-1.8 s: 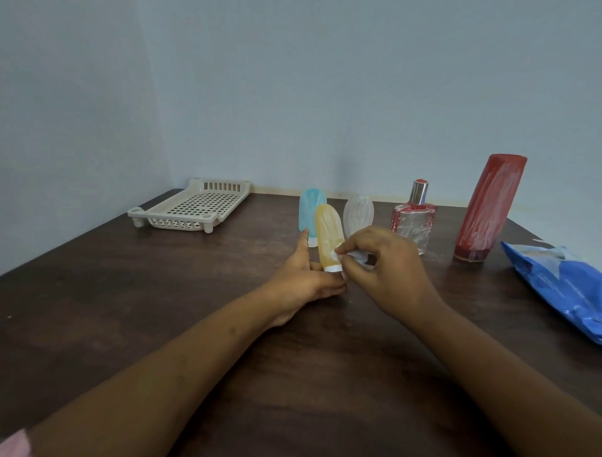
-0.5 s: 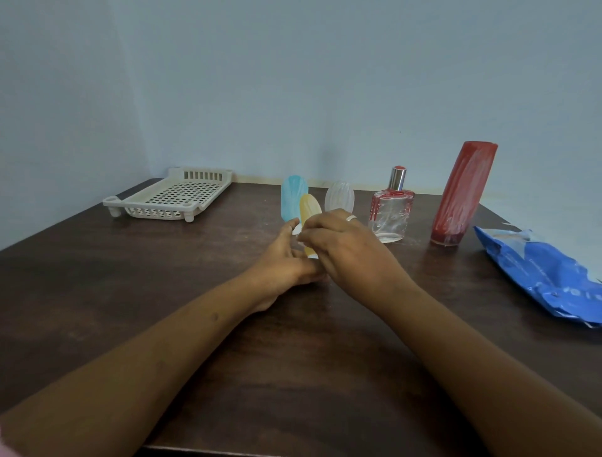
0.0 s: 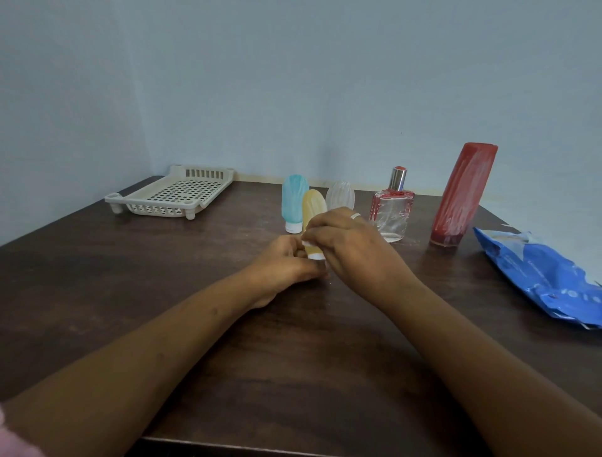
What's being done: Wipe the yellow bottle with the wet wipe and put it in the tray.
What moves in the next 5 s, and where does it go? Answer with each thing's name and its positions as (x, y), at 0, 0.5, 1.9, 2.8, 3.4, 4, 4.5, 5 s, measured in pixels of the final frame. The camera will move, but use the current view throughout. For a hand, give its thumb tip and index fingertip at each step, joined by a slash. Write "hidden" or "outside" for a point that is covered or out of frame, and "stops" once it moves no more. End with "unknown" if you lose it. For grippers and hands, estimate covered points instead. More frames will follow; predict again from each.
yellow squeeze bottle: (314, 222) (315, 224) (316, 230) (324, 239) (316, 229) (321, 233) (325, 234) (319, 229)
white wet wipe: (309, 231) (321, 233) (334, 224) (341, 216) (337, 227) (333, 224) (334, 224) (327, 222)
left hand: (328, 270)/(328, 259) (327, 265)/(333, 253) (328, 267)/(340, 255) (331, 277)/(343, 268) (329, 265)/(336, 251) (334, 271)/(338, 258) (336, 273)/(339, 261) (333, 269)/(335, 254)
right hand: (321, 256)/(308, 245) (328, 234)/(318, 233) (332, 221)/(327, 216) (345, 209)/(339, 199) (334, 219)/(330, 214) (339, 219)/(330, 215) (339, 220)/(330, 215) (322, 251)/(309, 239)

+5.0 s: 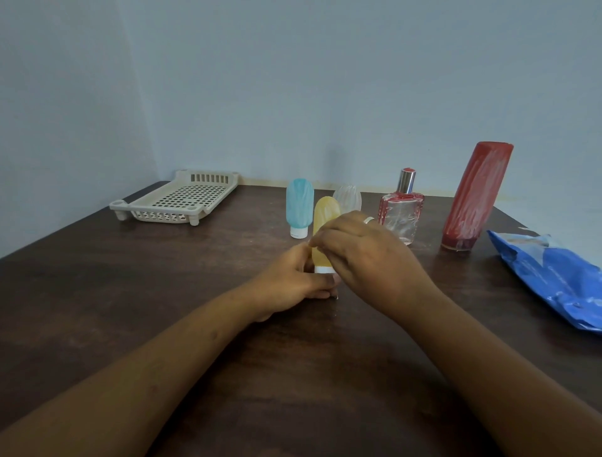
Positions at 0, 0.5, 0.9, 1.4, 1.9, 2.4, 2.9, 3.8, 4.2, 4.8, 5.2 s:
yellow squeeze bottle: (325, 236) (334, 247) (340, 243) (333, 241) (330, 241) (319, 235) (339, 246) (332, 246) (345, 247) (332, 231) (317, 218)
white wet wipe: (332, 228) (324, 226) (345, 207) (360, 216) (352, 215) (312, 248) (343, 212) (357, 211) (363, 210) (354, 240) (341, 249)
left hand: (340, 278)/(341, 261) (348, 285)/(340, 254) (349, 288)/(341, 252) (342, 288)/(341, 253) (344, 288)/(345, 262) (335, 277)/(337, 260) (355, 290)/(339, 257) (343, 281)/(323, 239) (347, 284)/(332, 242) (335, 271)/(324, 233) (326, 251)/(313, 222)
right hand: (327, 258)/(313, 247) (339, 233)/(327, 222) (352, 201)/(343, 196) (356, 207)/(353, 203) (344, 210)/(341, 202) (321, 246)/(311, 242) (347, 210)/(341, 201) (331, 240)/(319, 232) (367, 199)/(355, 191) (350, 229)/(334, 223) (335, 240)/(328, 226)

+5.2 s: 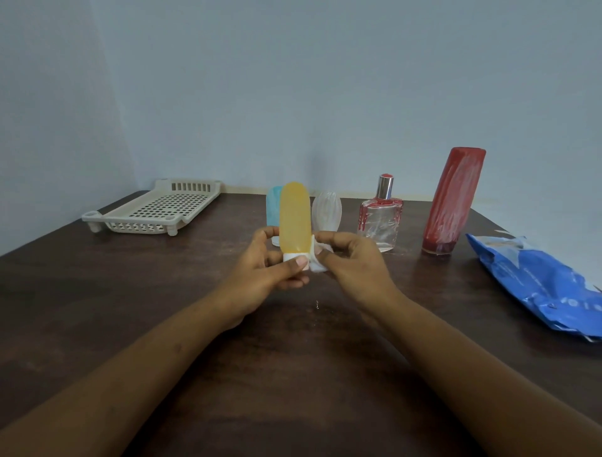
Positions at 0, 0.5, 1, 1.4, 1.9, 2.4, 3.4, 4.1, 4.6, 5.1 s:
yellow squeeze bottle: (295, 225) (309, 234) (302, 229) (282, 211) (283, 211) (280, 205) (283, 201) (282, 202) (299, 212) (320, 233)
white wet wipe: (320, 256) (322, 231) (330, 237) (311, 257) (318, 256) (315, 251) (308, 257) (302, 261) (328, 238) (346, 232)
left hand: (305, 258)/(291, 230) (318, 270)/(305, 237) (308, 260)/(303, 238) (293, 242)/(283, 225) (303, 253)/(289, 223) (303, 246)/(268, 208) (310, 247)/(285, 203) (306, 248)/(280, 200) (306, 252)/(286, 210) (325, 259)/(324, 226)
right hand: (314, 247)/(307, 233) (321, 227)/(316, 219) (322, 227)/(319, 216) (300, 246)/(299, 243) (307, 244)/(307, 241) (309, 236)/(303, 232) (300, 247)/(289, 234) (295, 256)/(280, 245) (337, 223)/(328, 217) (349, 213)/(347, 203)

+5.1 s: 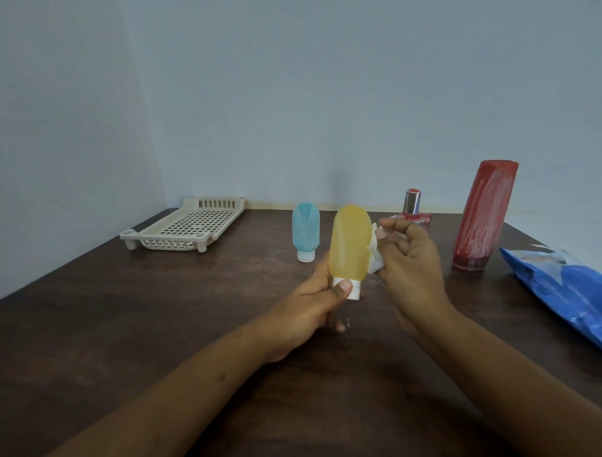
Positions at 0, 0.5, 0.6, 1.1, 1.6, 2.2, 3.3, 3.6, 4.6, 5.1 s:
yellow squeeze bottle: (350, 251) (362, 265) (361, 266) (353, 245) (354, 283) (373, 283) (333, 247) (330, 245) (152, 216) (130, 206)
white wet wipe: (375, 250) (377, 224) (371, 224) (360, 243) (350, 262) (387, 255) (379, 304) (375, 299) hidden hidden
white perforated plastic tray: (189, 224) (189, 224) (189, 224) (189, 224) (189, 224) (189, 224) (189, 224) (189, 224) (189, 224) (171, 228)
left hand: (357, 278)/(354, 244) (360, 291)/(355, 256) (361, 292)/(351, 255) (351, 292)/(351, 266) (352, 299)/(344, 237) (346, 289)/(338, 223) (331, 279)/(324, 265) (329, 277)/(324, 264) (163, 229)/(152, 229) (143, 221)/(132, 222)
right hand: (379, 230)/(376, 220) (379, 218)/(370, 202) (376, 222)/(363, 207) (346, 292)/(312, 265) (350, 263)/(346, 240) (373, 248)/(382, 225) (341, 268)/(339, 266) (337, 265)/(340, 260) (220, 239)/(211, 218) (149, 275)/(145, 268)

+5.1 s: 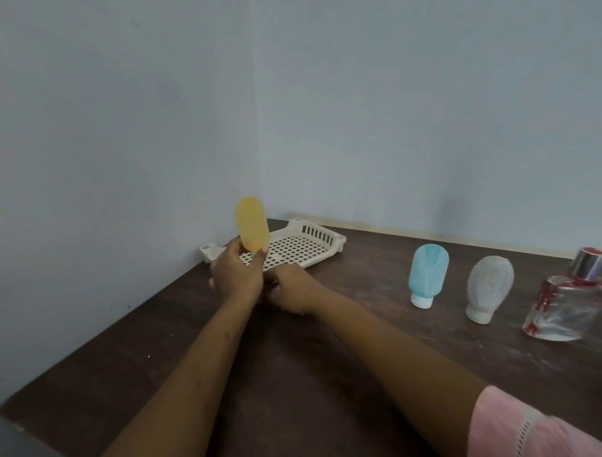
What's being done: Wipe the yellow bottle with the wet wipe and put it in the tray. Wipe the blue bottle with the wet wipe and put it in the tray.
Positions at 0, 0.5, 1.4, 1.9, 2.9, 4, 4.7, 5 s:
yellow squeeze bottle: (253, 228) (258, 241) (228, 271) (219, 272) stops
white wet wipe: hidden hidden hidden hidden hidden (553, 355) (527, 341) (522, 338)
blue squeeze bottle: (427, 275) (427, 275) (427, 275) (427, 275) (427, 275) (418, 272) (459, 312) (463, 319)
white perforated plastic tray: (282, 251) (279, 266) (296, 302) (293, 299) stops
left hand: (263, 244)/(251, 242) (265, 254)/(251, 253) (230, 297)/(224, 285) (242, 275)/(219, 246) (232, 280)/(186, 222) (429, 303)/(400, 279) (479, 357)/(452, 325) (479, 361)/(456, 330)
right hand: (263, 297)/(258, 287) (335, 274)/(326, 271) (340, 339)/(321, 325) (336, 338)/(318, 321) (349, 322)/(336, 299) (541, 339)/(533, 322) (533, 353)/(511, 319) (520, 341)/(513, 321)

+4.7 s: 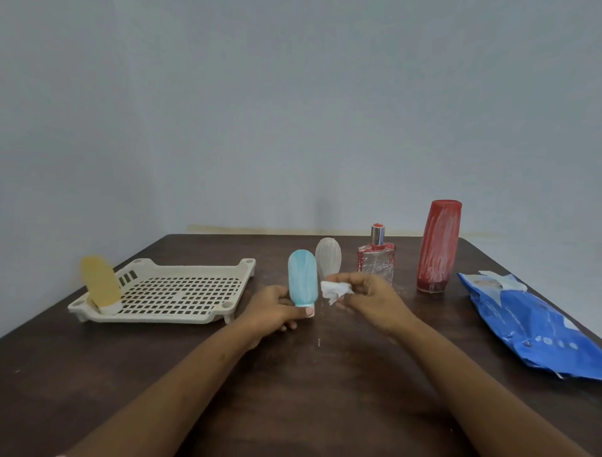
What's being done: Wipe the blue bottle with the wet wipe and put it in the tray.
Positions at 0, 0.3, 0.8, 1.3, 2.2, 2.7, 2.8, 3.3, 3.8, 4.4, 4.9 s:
white wet wipe: (335, 291) (333, 290) (323, 297) (320, 301) (322, 293) (318, 293) (320, 295) (329, 287) (325, 290) (328, 288) (318, 292)
right hand: (338, 298)/(326, 279) (331, 292)/(328, 280) (320, 300)/(312, 288) (320, 301)/(309, 292) (317, 294)/(312, 287) (314, 292)/(308, 287) (315, 294)/(307, 289) (323, 284)/(317, 279) (319, 289)/(312, 284) (323, 286)/(317, 280) (315, 290)/(308, 285)

